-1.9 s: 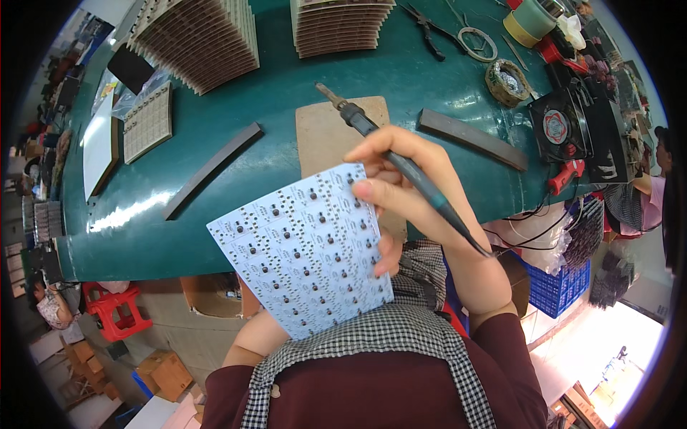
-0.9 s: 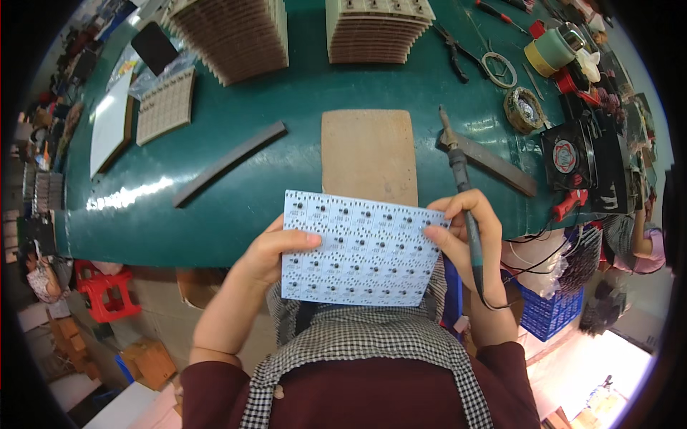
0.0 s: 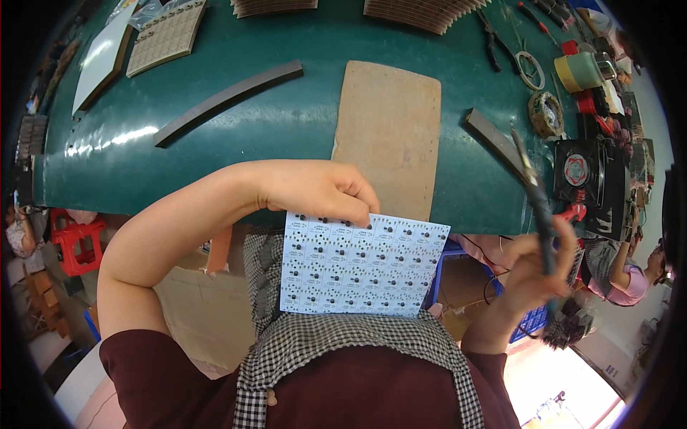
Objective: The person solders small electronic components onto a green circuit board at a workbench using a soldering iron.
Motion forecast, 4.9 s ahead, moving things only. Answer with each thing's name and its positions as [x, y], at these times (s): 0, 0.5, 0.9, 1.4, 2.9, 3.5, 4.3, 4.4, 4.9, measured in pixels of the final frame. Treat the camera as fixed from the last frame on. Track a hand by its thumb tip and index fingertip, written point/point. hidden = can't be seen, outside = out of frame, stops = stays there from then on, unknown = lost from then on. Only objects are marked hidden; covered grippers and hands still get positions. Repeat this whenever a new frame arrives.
circuit board panel with white back: [360, 267] [360, 271] [359, 273] [360, 270] [361, 272] [360, 265] [427, 206] [429, 206] [435, 204]
soldering iron: [539, 204] [483, 274] [475, 262] [472, 254] [482, 247] [535, 186] [542, 226] [535, 229] [532, 225]
left hand: [367, 228]/[363, 238] [378, 225]/[359, 236] [379, 227]/[358, 239] [381, 226]/[358, 238] [379, 229]/[360, 239] [373, 223]/[353, 234] [328, 216]/[350, 191] [331, 207]/[352, 186] [378, 211]/[409, 191]
right hand: [564, 292]/[544, 216] [499, 293]/[498, 265] [484, 279]/[480, 252] [474, 272]/[469, 246] [494, 260]/[485, 237] [550, 228]/[524, 168] [497, 242]/[514, 248] [491, 241]/[510, 241] [493, 232]/[510, 233]

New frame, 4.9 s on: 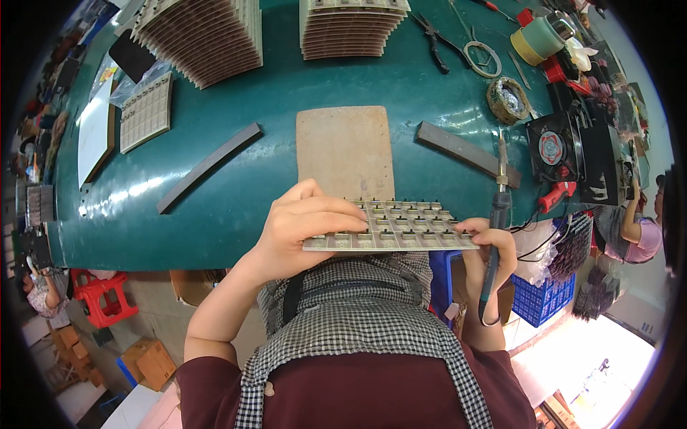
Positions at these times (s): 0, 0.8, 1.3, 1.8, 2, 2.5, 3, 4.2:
circuit board panel with white back: [391, 227] [357, 269] [353, 279] [353, 279] [354, 279] [354, 280] [355, 275] [342, 272]
soldering iron: [498, 223] [462, 251] [439, 251] [436, 247] [433, 244] [438, 233] [463, 207] [468, 225]
left hand: [341, 244]/[359, 224] [340, 244]/[343, 239] [342, 259]/[343, 252] [343, 261]/[345, 254] [344, 262]/[346, 255] [342, 262]/[343, 255] [330, 291]/[334, 273] [322, 248]/[327, 235]
right hand: [460, 239]/[475, 236] [506, 262]/[483, 231] [451, 263]/[439, 240] [443, 258]/[431, 237] [442, 256]/[430, 233] [449, 244]/[435, 222] [442, 274]/[451, 224] [551, 255]/[480, 178]

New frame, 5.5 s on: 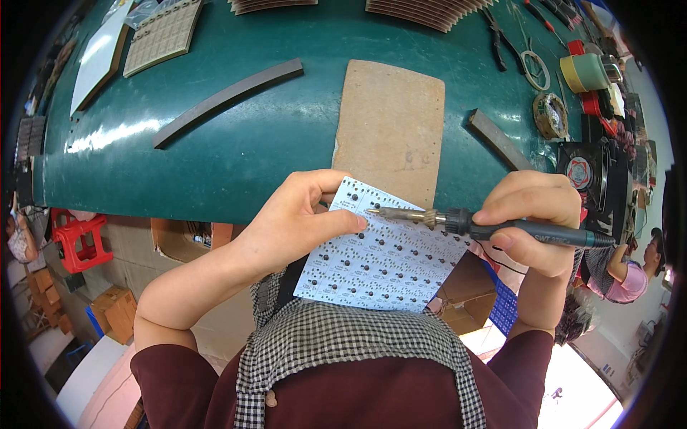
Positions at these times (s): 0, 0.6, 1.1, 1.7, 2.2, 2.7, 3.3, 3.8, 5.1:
circuit board panel with white back: [378, 253] [379, 251] [383, 246] [388, 261] [391, 265] [388, 186] [380, 178] stops
soldering iron: [486, 225] [484, 226] [542, 169] [499, 240] [505, 236] [524, 144] [454, 129] [442, 128] [450, 115]
left hand: [362, 222]/[373, 206] [363, 220]/[375, 206] [362, 217]/[372, 202] [338, 269]/[363, 261] [345, 269]/[359, 250] [344, 157]/[345, 150] [347, 152]/[350, 150] [347, 153]/[350, 150] [349, 153]/[344, 152]
right hand: [496, 244]/[484, 216] [495, 247]/[483, 216] [561, 230]/[521, 162] [451, 283]/[469, 279] [459, 274]/[481, 266] [572, 184]/[527, 114] [452, 130]/[446, 122] [443, 137]/[432, 123] [468, 144]/[451, 106]

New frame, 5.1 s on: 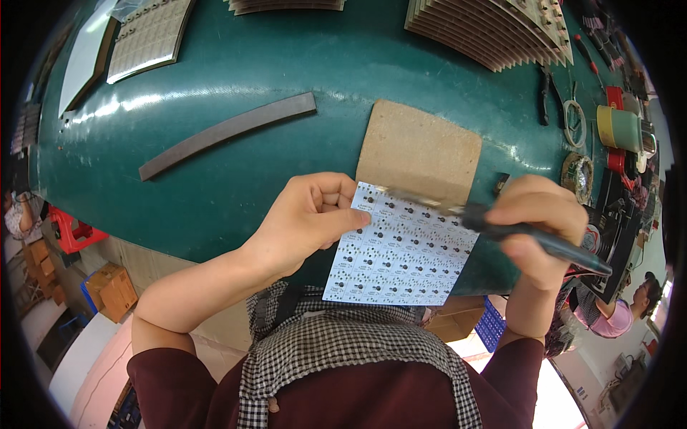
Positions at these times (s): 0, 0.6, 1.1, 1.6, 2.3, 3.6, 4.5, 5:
circuit board panel with white back: [399, 248] [425, 331] [409, 317] [404, 308] [406, 305] [399, 298] [379, 307] [354, 314]
soldering iron: [492, 223] [533, 295] [514, 303] [511, 301] [514, 298] [507, 292] [500, 301] [483, 319]
left hand: [368, 217]/[363, 214] [351, 343]/[370, 337] [321, 310]/[347, 321] [325, 288]/[340, 289] [317, 270]/[327, 274] [305, 264]/[314, 262] [294, 256]/[289, 247] [277, 243]/[277, 238]
right hand: [499, 267]/[495, 209] [484, 354]/[521, 303] [476, 321]/[500, 317] [473, 322]/[495, 316] [468, 317]/[501, 307] [461, 309]/[499, 296] [444, 319]/[487, 324] [429, 337]/[464, 353]

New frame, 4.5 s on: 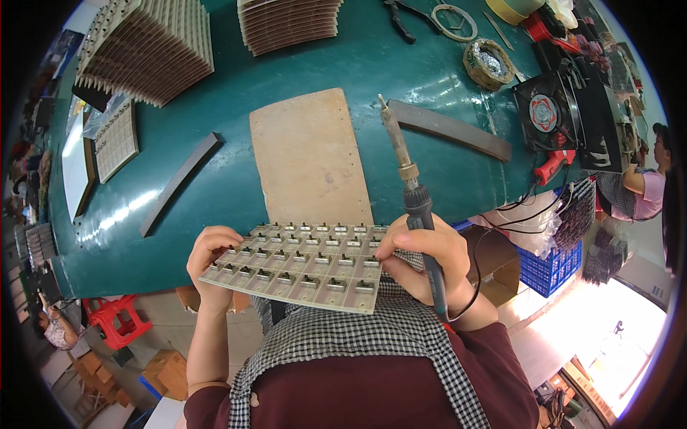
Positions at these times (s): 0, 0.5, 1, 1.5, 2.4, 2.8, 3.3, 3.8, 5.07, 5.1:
circuit board panel with white back: [302, 264] [282, 276] [288, 274] [299, 267] [308, 260] [314, 256] [314, 253] [318, 252] [312, 254] [311, 254]
soldering iron: [419, 212] [386, 233] [400, 226] [416, 216] [428, 208] [425, 207] [424, 204] [425, 202] [436, 201] [435, 202]
left hand: [238, 250]/[233, 244] [229, 247]/[227, 243] [235, 249]/[230, 244] [239, 258]/[230, 252] [243, 262]/[237, 257] [249, 259]/[245, 254] [251, 258]/[245, 251] [258, 241]/[250, 223] [249, 281]/[237, 285] [250, 282]/[237, 285]
right hand: [380, 259]/[390, 236] [350, 276]/[353, 269] [362, 272]/[363, 264] [384, 259]/[385, 243] [399, 243]/[400, 220] [398, 239]/[398, 214] [398, 237]/[399, 209] [397, 237]/[400, 205] [396, 223]/[408, 196] [394, 224]/[405, 199]

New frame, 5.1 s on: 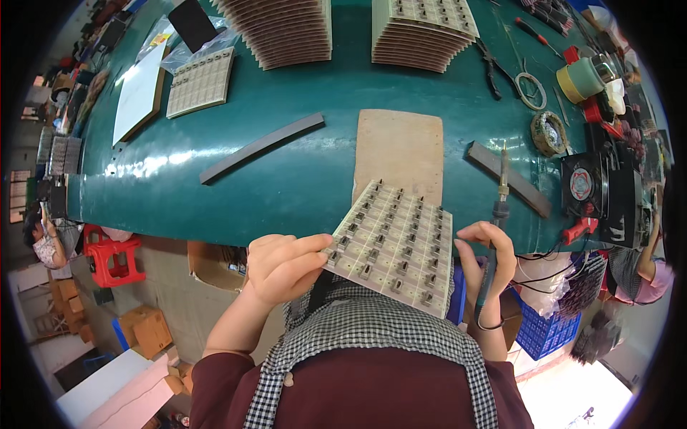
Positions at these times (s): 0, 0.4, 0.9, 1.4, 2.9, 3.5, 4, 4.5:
circuit board panel with white back: [394, 245] [385, 233] [383, 237] [363, 237] [338, 249] [333, 253] [335, 252] [328, 249]
soldering iron: [497, 230] [483, 228] [475, 223] [469, 211] [455, 210] [454, 209] [454, 207] [447, 209]
left hand: [323, 255]/[320, 252] [319, 264]/[316, 263] [310, 272]/[310, 274] [280, 251]/[275, 256] [340, 209]/[338, 184] stops
right hand: [458, 242]/[479, 220] [446, 246]/[462, 229] [438, 242]/[455, 223] [432, 228]/[448, 206] [413, 233]/[431, 215] [403, 241]/[430, 215] [405, 240]/[430, 210] [397, 240]/[421, 214]

